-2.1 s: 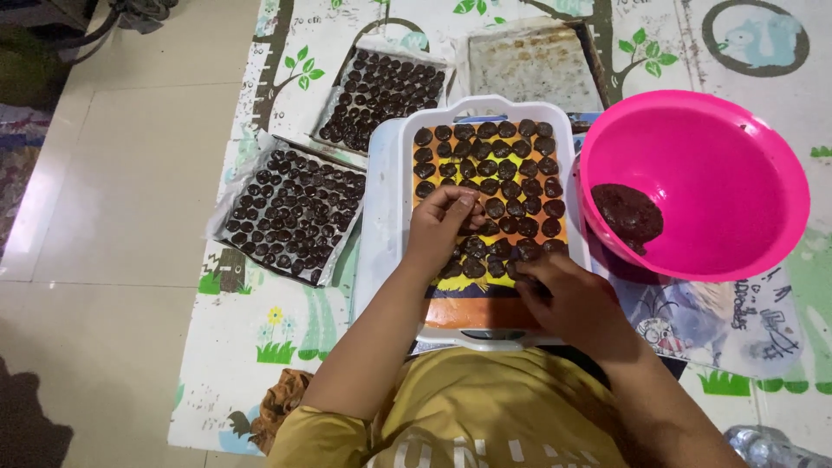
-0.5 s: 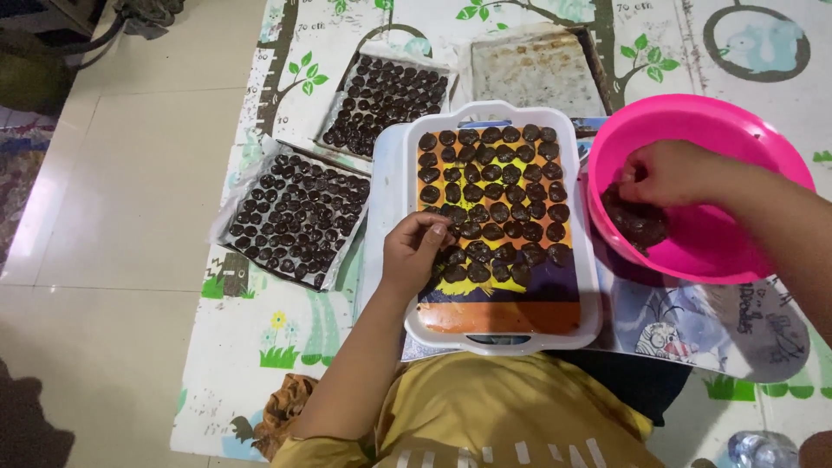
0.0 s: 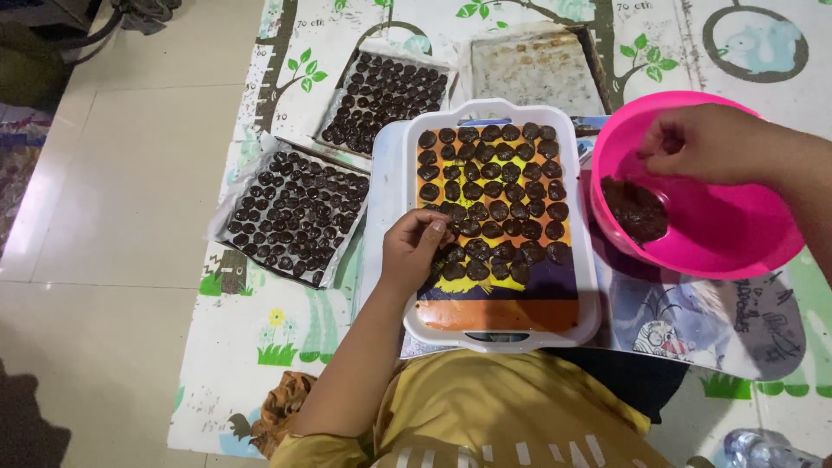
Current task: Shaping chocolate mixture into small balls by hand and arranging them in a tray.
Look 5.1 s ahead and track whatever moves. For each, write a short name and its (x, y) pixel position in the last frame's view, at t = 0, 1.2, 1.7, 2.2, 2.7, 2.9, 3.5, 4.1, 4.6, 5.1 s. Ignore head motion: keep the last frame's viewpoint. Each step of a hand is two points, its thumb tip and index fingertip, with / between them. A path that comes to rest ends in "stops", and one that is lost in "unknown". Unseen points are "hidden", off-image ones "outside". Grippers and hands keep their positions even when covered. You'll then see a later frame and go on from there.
piece of chocolate dough: (660, 147) (610, 206) (484, 252) (485, 250) (468, 253) (470, 255) (482, 254) (480, 253) (487, 262) (478, 253)
left hand: (440, 223)/(447, 221) (455, 237)/(458, 216) (486, 264)/(488, 230) (473, 251)/(483, 227) (482, 264)/(464, 210) (485, 269)/(475, 214) (476, 258)/(481, 237) (471, 253)/(483, 234) (481, 259)/(487, 241) (481, 257)/(487, 225)
right hand: (651, 165)/(656, 164) (619, 236)/(598, 200) (492, 260)/(493, 243) (492, 253)/(490, 239) (481, 262)/(476, 243) (486, 260)/(485, 246) (485, 264)/(492, 243) (486, 264)/(487, 249) (479, 266)/(490, 247) (480, 261)/(478, 242)

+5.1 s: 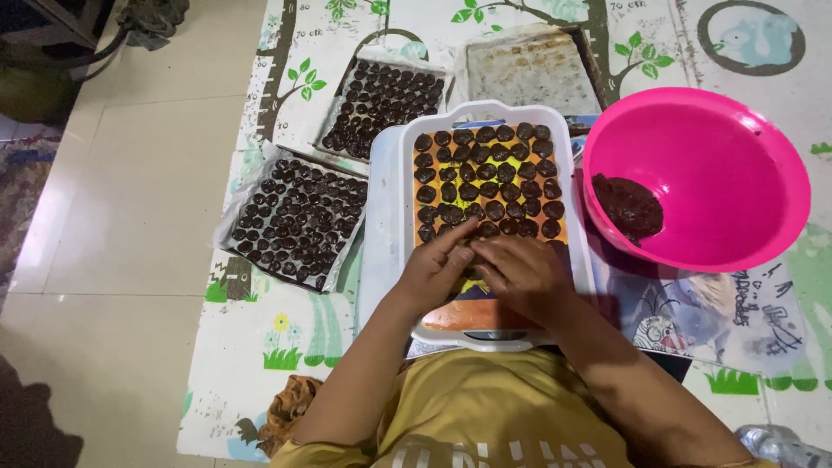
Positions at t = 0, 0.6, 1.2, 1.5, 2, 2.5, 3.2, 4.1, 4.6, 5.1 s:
piece of chocolate dough: (473, 255) (476, 260) (457, 250) (459, 253) (455, 253) (469, 265) hidden (478, 265) (488, 266) (487, 260)
small scrap of chocolate dough: hidden hidden (543, 262) (585, 249) (671, 222) stops
left hand: (477, 259)/(482, 227) (472, 254)/(479, 246) (465, 248)/(472, 230) (472, 256)/(479, 241) (457, 250)/(469, 237) (476, 263)/(485, 249) (421, 250)/(441, 280) (496, 294)/(488, 238) (482, 274)/(482, 242) (483, 273)/(485, 251)
right hand: (476, 263)/(473, 244) (481, 260)/(484, 252) (531, 256)/(531, 251) (681, 247)/(701, 250) (710, 211)/(726, 242) (505, 299)/(515, 271) (515, 286)/(523, 256) (483, 296)/(477, 271) (483, 285)/(485, 250) (497, 267)/(495, 255)

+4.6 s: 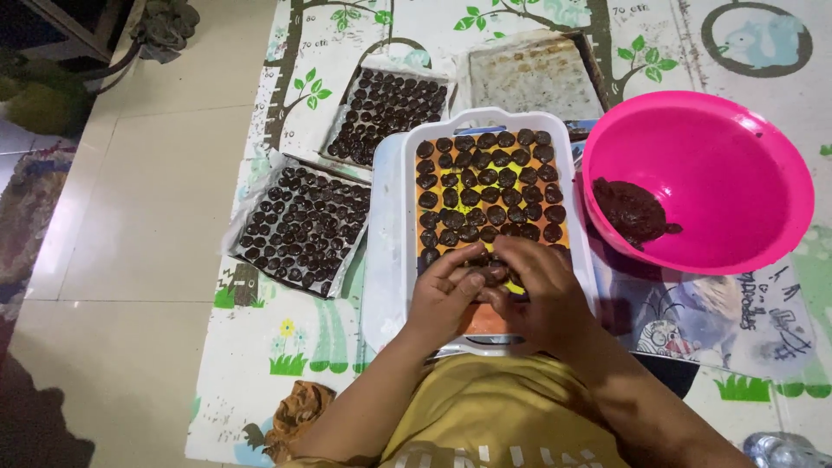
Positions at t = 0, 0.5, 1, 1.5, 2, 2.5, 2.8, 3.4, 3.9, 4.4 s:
left hand: (484, 280)/(484, 248) (485, 279)/(487, 257) (478, 275)/(483, 262) (480, 273)/(482, 259) (473, 270)/(479, 266) (478, 273)/(481, 270) (485, 280)/(485, 255) (470, 272)/(474, 247) (486, 287)/(486, 259) (488, 288)/(486, 259)
right hand: (486, 290)/(487, 256) (498, 272)/(497, 260) (499, 273)/(493, 262) (492, 283)/(491, 261) (489, 287)/(489, 259) (495, 282)/(494, 253) (502, 275)/(495, 266) (508, 274)/(515, 259) (490, 288)/(488, 264) (495, 289)/(488, 278)

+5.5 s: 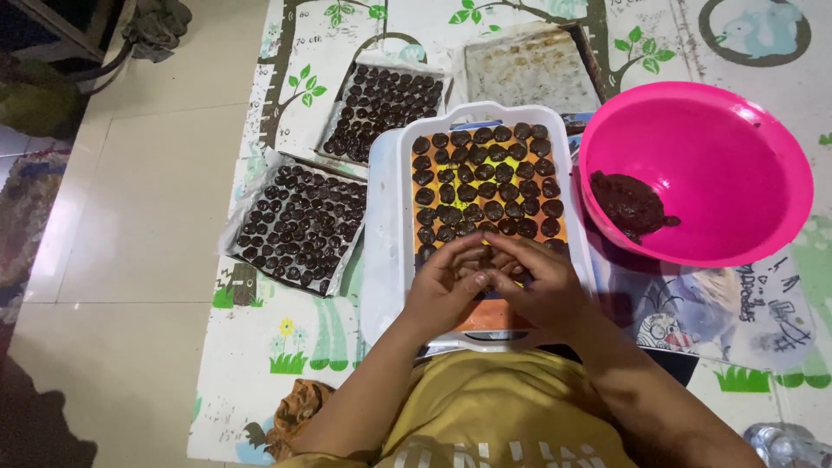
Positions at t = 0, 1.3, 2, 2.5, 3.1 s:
piece of chocolate dough: (487, 260) (492, 237) (480, 260) (481, 263) (489, 258)
left hand: (488, 277)/(478, 234) (469, 255)/(474, 234) (470, 254)/(475, 258) (487, 270)/(485, 249) (475, 262)/(478, 259)
right hand: (490, 270)/(488, 235) (503, 255)/(495, 236) (491, 270)/(492, 250) (494, 265)/(491, 248) (491, 273)/(492, 237)

